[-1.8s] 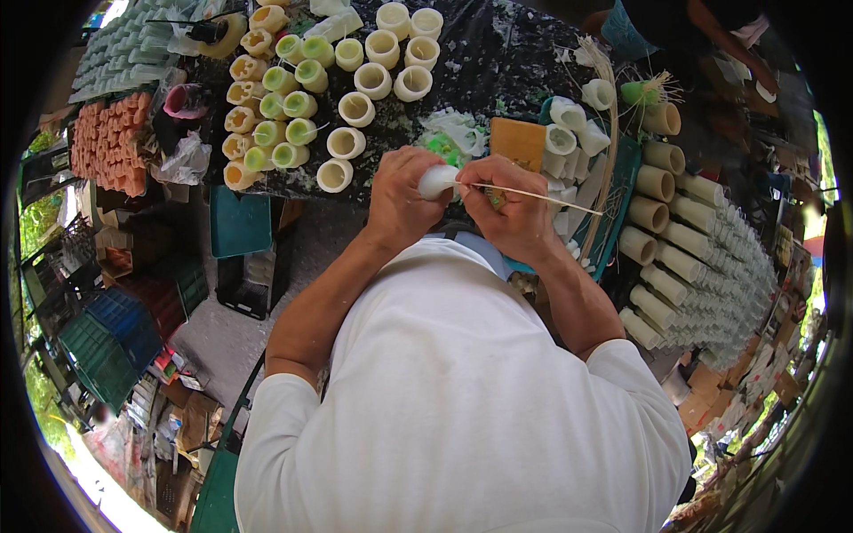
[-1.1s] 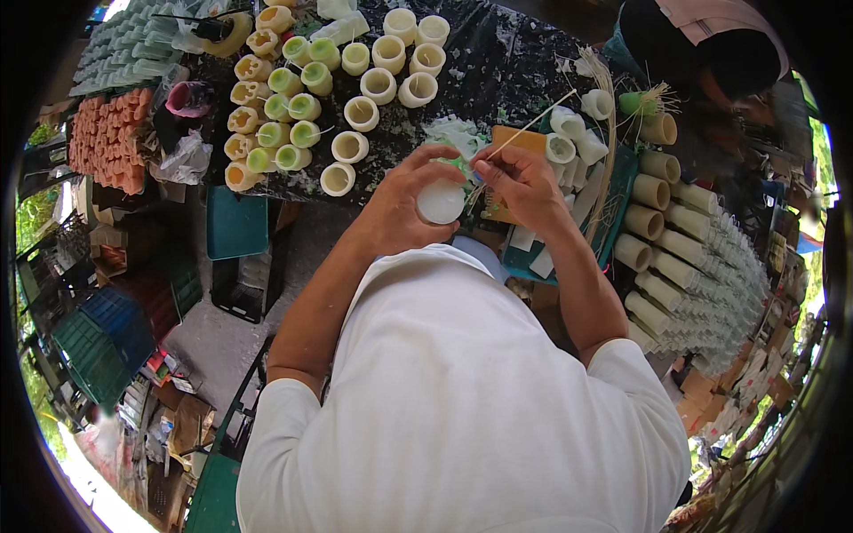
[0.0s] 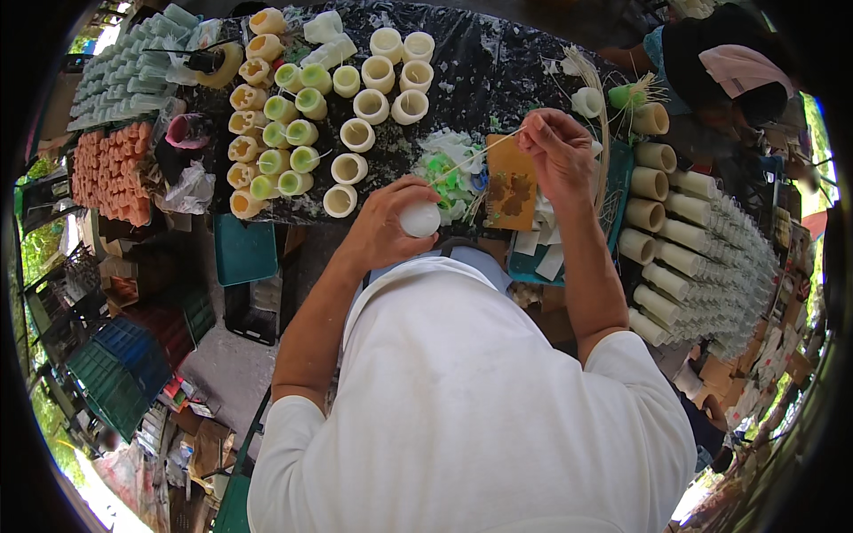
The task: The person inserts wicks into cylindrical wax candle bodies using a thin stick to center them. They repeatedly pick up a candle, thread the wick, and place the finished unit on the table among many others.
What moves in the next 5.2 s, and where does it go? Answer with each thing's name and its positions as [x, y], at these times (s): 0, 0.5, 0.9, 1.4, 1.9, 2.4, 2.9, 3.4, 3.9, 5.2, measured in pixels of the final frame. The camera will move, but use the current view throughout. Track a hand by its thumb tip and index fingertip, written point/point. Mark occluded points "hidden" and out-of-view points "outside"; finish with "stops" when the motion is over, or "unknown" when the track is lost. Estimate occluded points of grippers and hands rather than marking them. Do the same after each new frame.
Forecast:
white cylindrical candle body: [418, 219] [420, 215] [412, 202] [425, 209] [428, 211] [432, 207] [441, 205] [448, 207] [462, 211] [418, 147]
long waxed wick: [480, 152] [501, 127] [568, 140] [540, 217] [538, 214] [530, 187] [541, 159] [549, 189] [559, 169] [474, 189]
left hand: [432, 235]/[434, 201] [438, 233]/[437, 197] [443, 216]/[427, 186] [442, 213]/[434, 192] [444, 210]/[440, 190] [452, 211]/[445, 176] [474, 209]/[460, 179] [475, 203]/[471, 183] [466, 195]/[473, 183] [471, 183]/[477, 173]
right hand: [537, 119]/[530, 118] [497, 121]/[505, 96] [522, 135]/[514, 128] [461, 202]/[466, 184] [453, 206]/[458, 188] [454, 208]/[456, 190] [471, 187]/[475, 174] [493, 190]/[494, 175] [481, 197]/[480, 181] [489, 183]/[492, 182]

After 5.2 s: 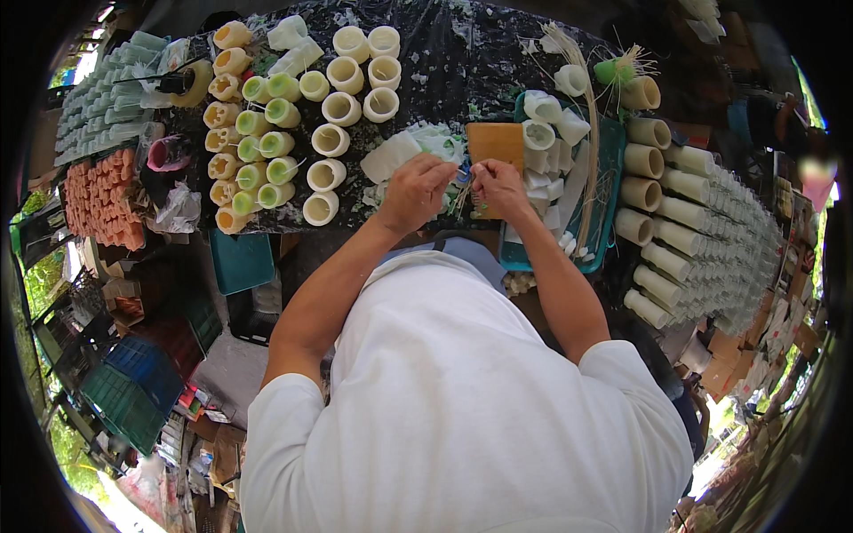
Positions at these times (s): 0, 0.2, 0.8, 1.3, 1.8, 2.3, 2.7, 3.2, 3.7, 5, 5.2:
white cylindrical candle body: [389, 157] [389, 157] [389, 157] [389, 157] [389, 157] [389, 157] [389, 157] [389, 157] [382, 144] [422, 197] [423, 195]
long waxed wick: [454, 183] [410, 170] [400, 204] [425, 174] [426, 180] [425, 180] [414, 216] [452, 198] [500, 162] [543, 192] [543, 189]
blue-handled scissors: [462, 176] [463, 172] [476, 207] [449, 197] [447, 200] [448, 197] [468, 169] [463, 166] [454, 161] stops
left hand: [449, 179]/[454, 168] [428, 167]/[430, 159] [418, 161]/[423, 156] [432, 167]/[435, 157] [428, 169]/[432, 162] [427, 170]/[429, 163] [416, 166]/[420, 159] [406, 163]/[411, 158] [417, 157]/[395, 123] [437, 212]/[425, 179] [441, 211]/[424, 176]
right hand: [471, 174]/[475, 172] [461, 174]/[471, 170] [462, 203]/[465, 211] [429, 202]/[437, 205] [423, 205]/[432, 211] [426, 203]/[434, 211] [460, 174]/[470, 173] [428, 181]/[426, 165] [460, 157]/[461, 149] [455, 192]/[464, 171] [454, 191]/[461, 172]

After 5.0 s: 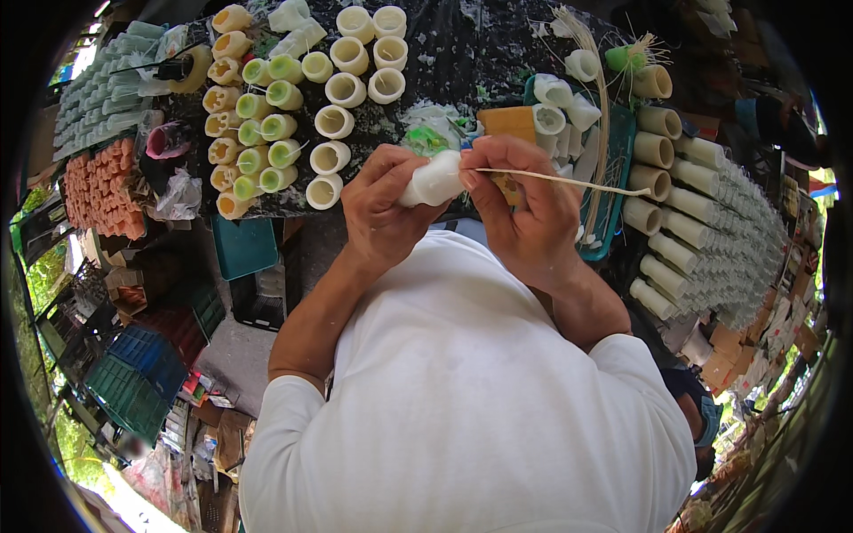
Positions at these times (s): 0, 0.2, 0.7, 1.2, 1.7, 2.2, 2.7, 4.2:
white cylindrical candle body: [433, 180] [435, 178] [430, 185] [430, 197] [423, 187] [419, 179] [424, 174] [382, 127]
long waxed wick: [560, 179] [560, 175] [553, 190] [520, 195] [538, 179] [518, 145] [525, 146] [449, 185]
left hand: [447, 196]/[434, 161] [451, 195]/[434, 158] [456, 197]/[437, 157] [452, 201]/[438, 161] [444, 204]/[430, 173] [443, 198]/[434, 178] [438, 186]/[437, 160] [451, 154]/[447, 138]
right hand: [467, 175]/[477, 154] [466, 175]/[474, 155] [462, 181]/[464, 156] [457, 190]/[455, 175] [454, 185]/[456, 173] [448, 171]/[451, 158] [433, 165]/[436, 156] [449, 201]/[447, 191]

